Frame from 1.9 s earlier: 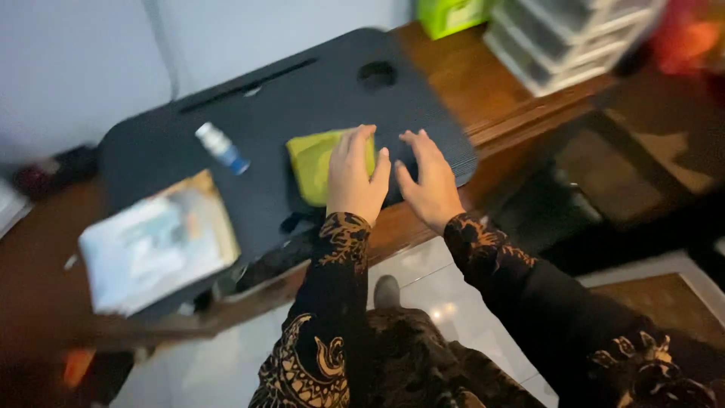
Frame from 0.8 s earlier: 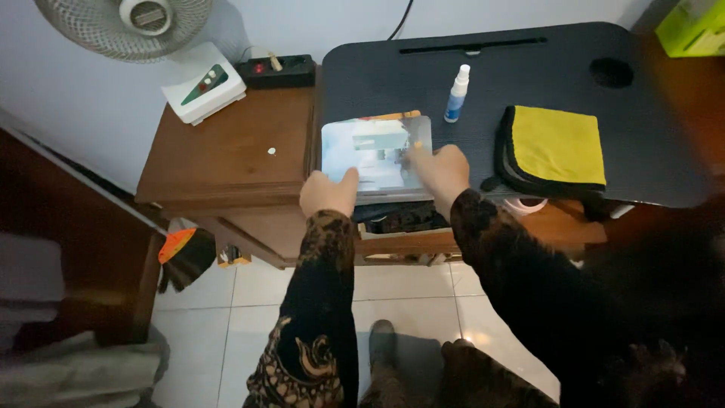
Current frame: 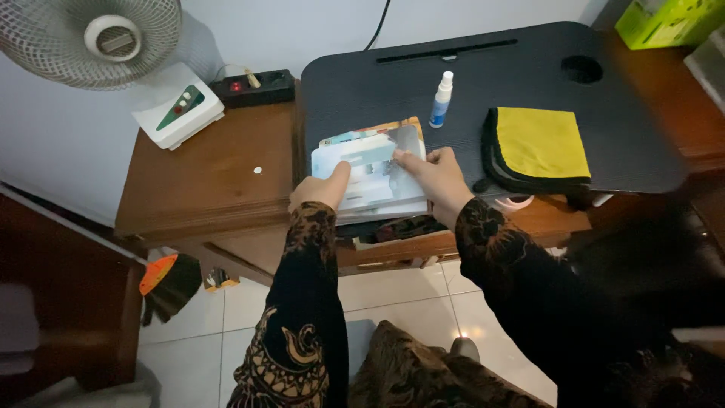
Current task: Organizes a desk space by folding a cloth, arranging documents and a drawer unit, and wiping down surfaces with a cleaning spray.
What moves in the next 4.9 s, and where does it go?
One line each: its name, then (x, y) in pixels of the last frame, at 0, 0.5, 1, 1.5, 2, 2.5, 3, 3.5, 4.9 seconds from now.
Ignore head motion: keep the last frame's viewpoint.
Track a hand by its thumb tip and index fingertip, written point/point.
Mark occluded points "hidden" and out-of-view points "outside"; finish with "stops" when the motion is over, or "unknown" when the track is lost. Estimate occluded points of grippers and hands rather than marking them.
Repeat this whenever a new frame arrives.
colorful Hud-Hud children's book: (374, 130) (410, 117) (577, 83) (563, 53) outside outside outside outside outside
pale blue and white notebook: (368, 171) (412, 166) (578, 126) (640, 85) (662, 32) (643, 16) (650, 44) stops
white 2025 notebook: hidden hidden (656, 155) (724, 101) outside outside outside stops
white 2025 notebook: hidden hidden (539, 186) (588, 144) (613, 90) (593, 80) (580, 104) hidden hidden
left hand: (348, 166)/(330, 198) (362, 170)/(341, 186) (478, 126)/(494, 130) (543, 75)/(538, 96) outside outside outside outside outside
right hand: (397, 152)/(421, 161) (450, 146)/(459, 155) (628, 118)/(596, 128) (683, 82)/(648, 91) (700, 40)/(662, 46) (670, 24)/(652, 48) (715, 39)/(704, 52) (720, 19)/(711, 28) (689, 66)/(674, 70)

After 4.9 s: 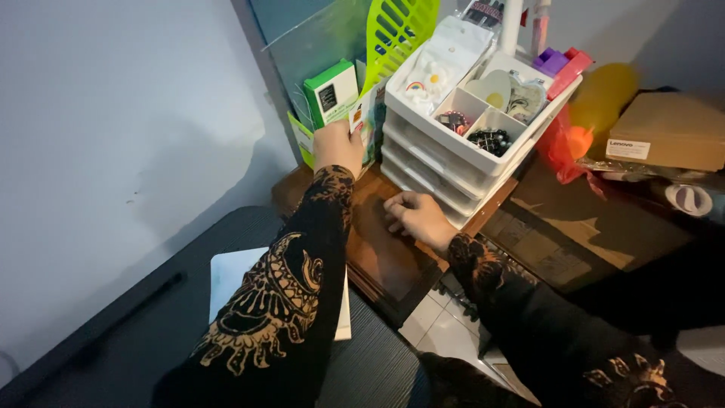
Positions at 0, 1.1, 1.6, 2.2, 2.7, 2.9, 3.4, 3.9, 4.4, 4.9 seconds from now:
pale blue and white notebook: (244, 278) (303, 265) (301, 265) (335, 194) (367, 161) (369, 141) (377, 133) (383, 136) (378, 132) (385, 141)
left hand: (358, 129)/(349, 135) (239, 261)/(236, 266) (241, 265)/(237, 266) (277, 209)/(274, 217) (364, 165)/(349, 163) (367, 148)/(347, 140) (375, 149)/(357, 134) (382, 156)/(360, 152) (366, 161)/(350, 168) (361, 162)/(346, 175)
right hand: (392, 206)/(386, 207) (333, 219)/(346, 228) (336, 235)/(342, 238) (397, 190)/(392, 200) (428, 188)/(421, 193) (427, 201)/(419, 197) (422, 218)/(415, 215) (421, 225)/(412, 223) (417, 228)/(409, 226) (387, 233)/(382, 235)

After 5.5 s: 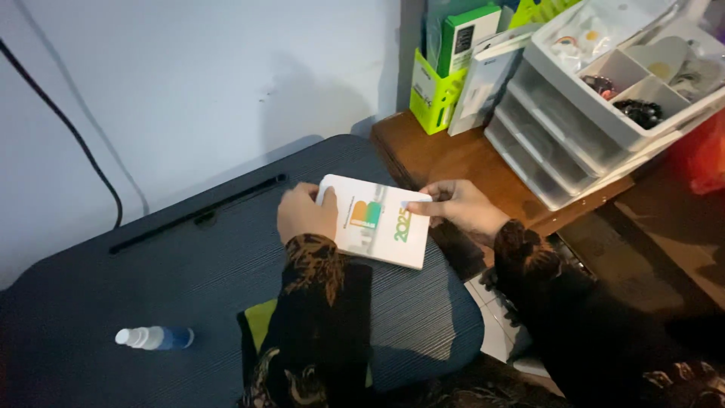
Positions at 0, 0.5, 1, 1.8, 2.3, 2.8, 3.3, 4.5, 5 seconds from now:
white 2025 notebook: (374, 221) (401, 206) (459, 138) (501, 91) (509, 88) (509, 88) (566, 43) stops
white 2025 notebook: hidden (367, 233) (367, 233) (367, 233) (367, 233) (367, 233) (367, 233) (478, 131) (517, 88)
left hand: (329, 188)/(315, 189) (318, 192)/(312, 205) (439, 159)/(424, 131) (450, 120)/(438, 108) (453, 122)/(439, 115) (453, 118)/(434, 106) (436, 121)/(417, 104) (445, 159)/(431, 133) (458, 122)/(449, 104)
right hand: (415, 207)/(418, 203) (442, 185)/(441, 182) (493, 160)/(481, 152) (505, 188)/(496, 180) (493, 203)/(485, 195) (490, 208)/(483, 201) (473, 198)/(466, 194) (506, 158)/(491, 156) (516, 191)/(516, 181)

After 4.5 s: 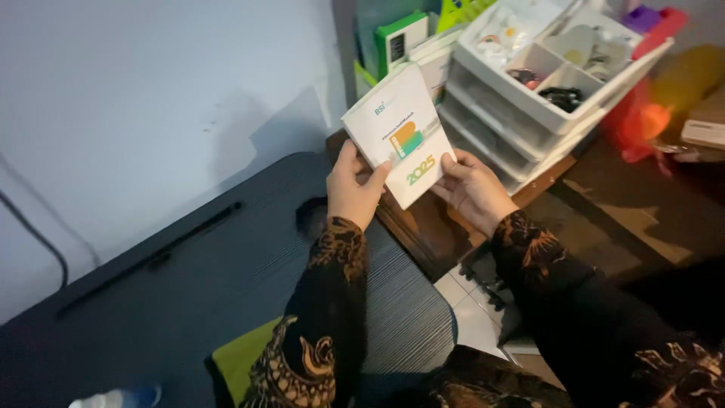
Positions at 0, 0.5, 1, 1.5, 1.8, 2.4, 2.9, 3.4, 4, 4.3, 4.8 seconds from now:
white 2025 notebook: (400, 136) (425, 95) (429, 85) (425, 97) (425, 102) (428, 100) (421, 98) (420, 94) (426, 97) (428, 91) (423, 94)
white plastic drawer unit: (542, 93) (542, 93) (542, 93) (522, 89) (515, 92) (515, 100) (516, 96) (511, 100) (509, 105) stops
left hand: (386, 162)/(371, 139) (397, 125)/(385, 109) (402, 123)/(389, 112) (400, 133)/(386, 123) (402, 137)/(389, 127) (415, 121)/(404, 105) (408, 125)/(390, 124) (411, 122)/(400, 124) (416, 123)/(397, 103) (425, 121)/(412, 114) (413, 121)/(405, 120)
right hand: (444, 153)/(433, 153) (463, 182)/(462, 172) (511, 186)/(508, 196) (534, 154)/(520, 165) (529, 156)/(521, 163) (534, 165)/(526, 163) (537, 158)/(531, 156) (538, 162)/(533, 158) (538, 164)/(531, 157) stops

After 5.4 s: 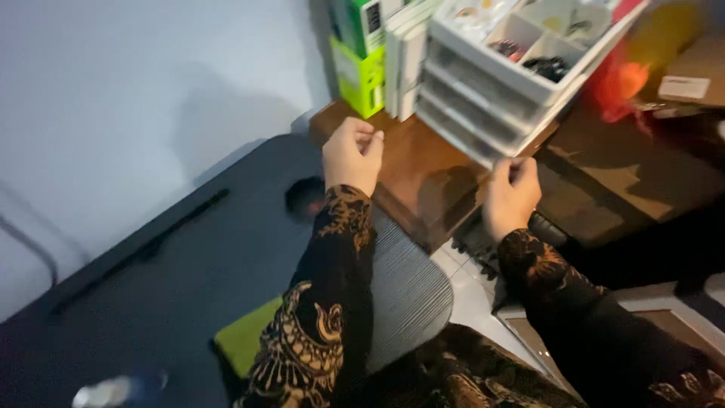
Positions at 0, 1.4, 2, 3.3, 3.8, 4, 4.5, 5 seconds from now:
yellow cloth with black edge: (249, 338) (370, 267) (432, 176) (380, 166) (369, 156) (419, 187) (411, 163) (451, 198)
left hand: (378, 132)/(366, 130) (245, 350)/(229, 326) (319, 252)/(306, 232) (334, 177)/(317, 153) (339, 179)/(321, 154) (336, 181)/(318, 156) (337, 182)/(320, 158) (335, 229)/(311, 203)
right hand: (507, 157)/(507, 164) (337, 311)/(382, 246) (419, 199)/(434, 180) (388, 213)/(366, 166) (376, 196)/(358, 153) (425, 230)/(417, 180) (370, 205)/(389, 149) (439, 225)/(455, 188)

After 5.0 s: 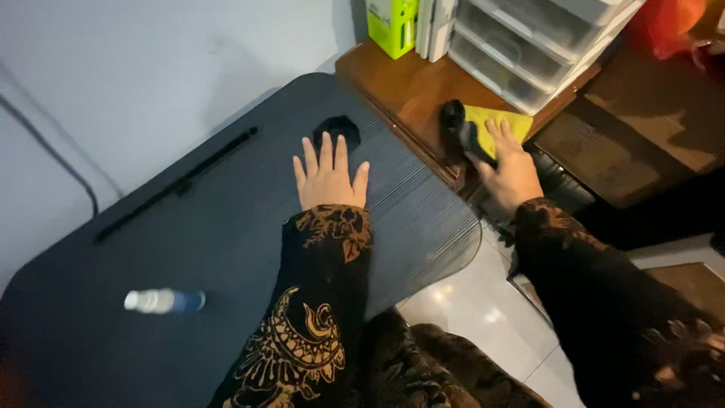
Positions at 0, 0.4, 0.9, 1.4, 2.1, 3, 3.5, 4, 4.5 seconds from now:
yellow cloth with black edge: (487, 130) (415, 173) (406, 215) (362, 232) (96, 334) (110, 260) (188, 235) (331, 96) (155, 226)
small blue and white spray bottle: (164, 301) (164, 301) (164, 301) (156, 295) outside outside outside outside outside
left hand: (362, 163)/(337, 137) (353, 231)/(327, 199) (231, 312)/(195, 321) (190, 264)/(175, 258) outside (25, 350)/(10, 343) (47, 293)/(38, 289) (45, 296)/(38, 291) outside
right hand: (473, 161)/(492, 120) (397, 218)/(411, 191) (419, 252)/(404, 202) (338, 276)/(350, 241) (110, 378)/(84, 344) (125, 298)/(99, 257) (228, 270)/(178, 240) (324, 129)/(324, 86) (144, 268)/(137, 232)

